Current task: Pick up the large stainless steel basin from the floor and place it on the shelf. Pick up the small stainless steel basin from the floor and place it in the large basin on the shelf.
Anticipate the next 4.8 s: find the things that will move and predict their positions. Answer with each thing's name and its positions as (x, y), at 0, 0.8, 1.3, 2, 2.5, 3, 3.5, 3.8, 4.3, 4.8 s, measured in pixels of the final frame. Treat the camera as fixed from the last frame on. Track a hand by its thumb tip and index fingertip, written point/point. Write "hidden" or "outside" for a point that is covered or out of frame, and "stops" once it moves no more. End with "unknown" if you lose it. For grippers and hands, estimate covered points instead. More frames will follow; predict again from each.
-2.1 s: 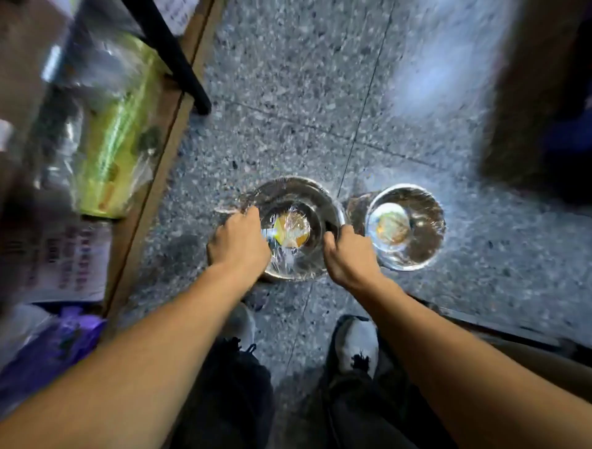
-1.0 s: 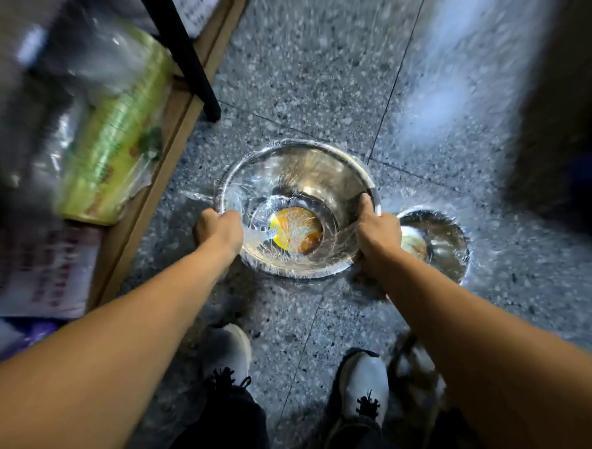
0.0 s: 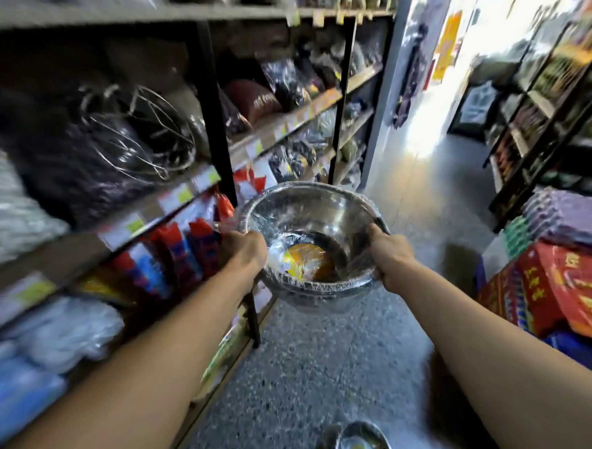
large stainless steel basin: (312, 243) (14, 182) hidden outside outside outside outside stops
left hand: (247, 232)/(233, 235) outside unknown
right hand: (369, 222)/(366, 246) (170, 116)/(163, 136) outside outside outside outside outside/(4, 196) (272, 238)/(276, 241) (414, 409)/(422, 412) outside

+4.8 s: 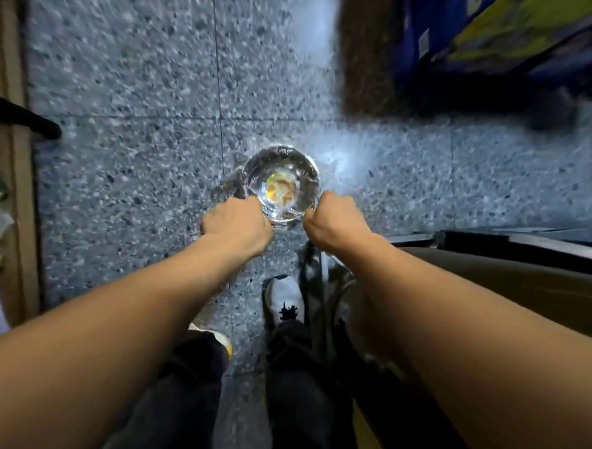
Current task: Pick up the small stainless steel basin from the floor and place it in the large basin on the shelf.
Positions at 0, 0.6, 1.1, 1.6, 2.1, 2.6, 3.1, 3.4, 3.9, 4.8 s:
small stainless steel basin: (281, 185) (281, 184) (277, 179) (240, 98) hidden hidden hidden hidden hidden hidden
left hand: (257, 219)/(249, 217) (256, 191)/(234, 179) (243, 186)/(235, 187) (178, 113)/(167, 119) unknown
right hand: (317, 214)/(323, 213) (297, 209)/(312, 215) (303, 197)/(306, 201) (295, 114)/(301, 127) unknown

